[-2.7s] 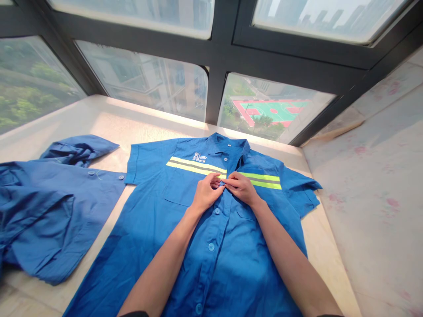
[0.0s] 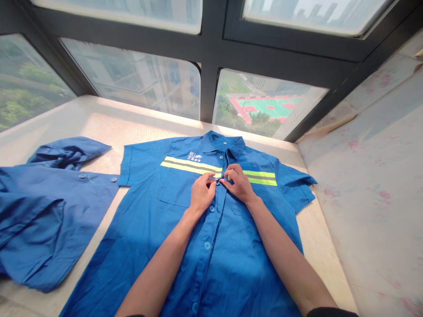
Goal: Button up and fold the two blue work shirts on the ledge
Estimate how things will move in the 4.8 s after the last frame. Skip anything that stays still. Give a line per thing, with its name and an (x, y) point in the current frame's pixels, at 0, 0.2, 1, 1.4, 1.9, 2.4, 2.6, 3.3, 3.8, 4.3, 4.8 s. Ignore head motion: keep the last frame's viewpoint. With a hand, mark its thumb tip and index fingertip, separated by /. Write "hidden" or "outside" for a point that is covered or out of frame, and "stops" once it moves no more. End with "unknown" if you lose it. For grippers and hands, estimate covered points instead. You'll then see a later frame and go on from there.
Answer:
bright blue work shirt with reflective stripes: (208, 225) (208, 225) (208, 225) (208, 225) (208, 225) (208, 225) (209, 225) (209, 222) (210, 219) (213, 213) (212, 211)
left hand: (214, 183)/(216, 176) (214, 182)/(215, 175) (215, 180)/(216, 175) (213, 181)/(213, 175) (213, 181)/(215, 180) (215, 183)/(219, 176) (215, 184)/(218, 173) (219, 184)/(219, 173) (215, 155)/(217, 153) (214, 156)/(220, 155) (218, 157)/(220, 157)
right hand: (222, 180)/(222, 178) (221, 181)/(221, 184) (218, 182)/(220, 186) (219, 182)/(220, 185) (217, 177)/(222, 182) (229, 170)/(229, 169) (230, 170)/(231, 166) (229, 171)/(228, 169) (227, 157)/(223, 155) (224, 158)/(219, 158) (225, 159)/(221, 159)

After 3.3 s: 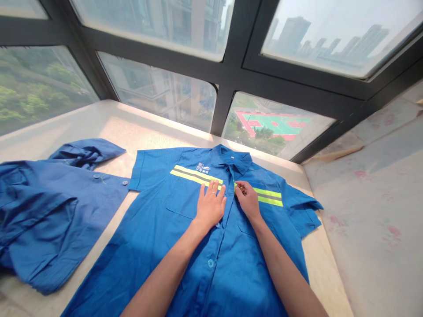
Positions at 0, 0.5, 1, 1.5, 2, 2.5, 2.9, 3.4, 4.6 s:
bright blue work shirt with reflective stripes: (213, 236) (214, 233) (217, 227) (216, 225) (217, 225) (216, 224) stops
left hand: (226, 198)/(226, 186) (223, 168)/(225, 166) (223, 169)/(228, 168) (226, 171)/(228, 171) (228, 169)/(230, 167) (228, 169)/(231, 168) (231, 172)/(232, 169) stops
right hand: (237, 186)/(235, 183) (235, 171)/(231, 169) (232, 172)/(227, 171) (233, 173)/(229, 172) (236, 171)/(232, 170) (230, 173)/(232, 165) (231, 172)/(231, 163) (228, 171)/(229, 166) (234, 173)/(230, 164)

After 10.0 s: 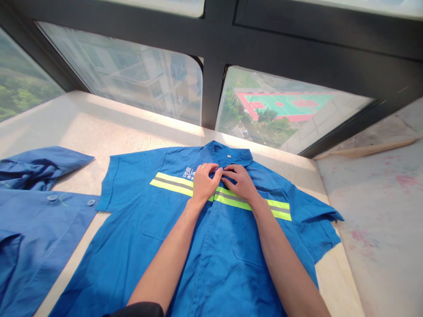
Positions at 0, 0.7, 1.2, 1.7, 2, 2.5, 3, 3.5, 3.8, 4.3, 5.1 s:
bright blue work shirt with reflective stripes: (208, 243) (208, 243) (208, 242) (209, 240) (205, 243) (205, 243) (205, 243) (205, 243) (195, 243) (195, 245) (192, 237)
left hand: (218, 170)/(219, 168) (226, 176)/(226, 170) (223, 173)/(215, 162) (225, 174)/(215, 163) (225, 174)/(215, 163) (224, 174)/(216, 163) (224, 173)/(215, 160) (222, 170)/(212, 157) stops
right hand: (223, 178)/(219, 173) (236, 166)/(236, 159) (233, 168)/(236, 157) (233, 169)/(243, 159) (234, 168)/(245, 158) (235, 165)/(248, 157) (239, 167)/(243, 160) (293, 217)/(303, 205) (312, 228)/(327, 222) (347, 252)/(339, 237) (303, 229)/(312, 215)

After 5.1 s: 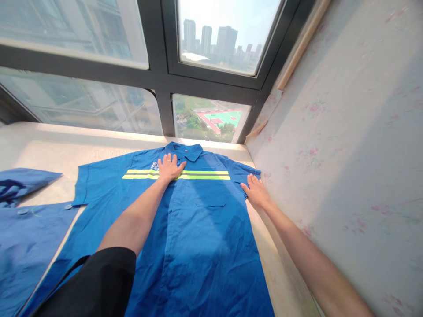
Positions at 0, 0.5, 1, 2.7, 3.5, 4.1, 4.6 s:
left hand: (185, 161)/(175, 155) (185, 162)/(175, 155) (177, 161)/(179, 163) unknown
right hand: (242, 183)/(247, 176) (236, 172)/(243, 166) (237, 173)/(242, 167) (242, 178)/(242, 174) stops

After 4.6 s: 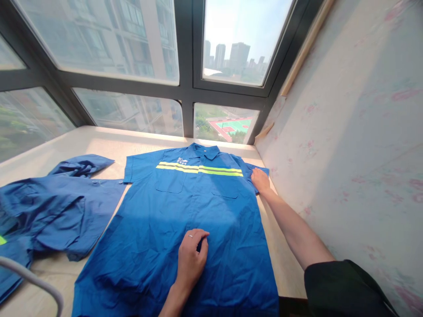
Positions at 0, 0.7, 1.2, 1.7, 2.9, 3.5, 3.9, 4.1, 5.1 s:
bright blue work shirt with reflective stripes: (190, 217) (190, 217) (190, 217) (190, 217) (188, 206) (191, 209) (192, 209) (192, 210) (190, 211)
left hand: (203, 237)/(210, 235) (204, 237)/(209, 234) (219, 217)/(220, 213) (234, 171)/(233, 164) (233, 173)/(230, 166) (239, 178)/(232, 166) (254, 200)/(253, 194) (256, 203)/(255, 193) (253, 203)/(251, 193)
right hand: (254, 174)/(251, 172) (254, 174)/(253, 169) (253, 172)/(253, 166) (237, 156)/(237, 158) (247, 166)/(252, 164) (260, 170)/(263, 165) (260, 159)/(264, 156) (257, 166)/(261, 162) unknown

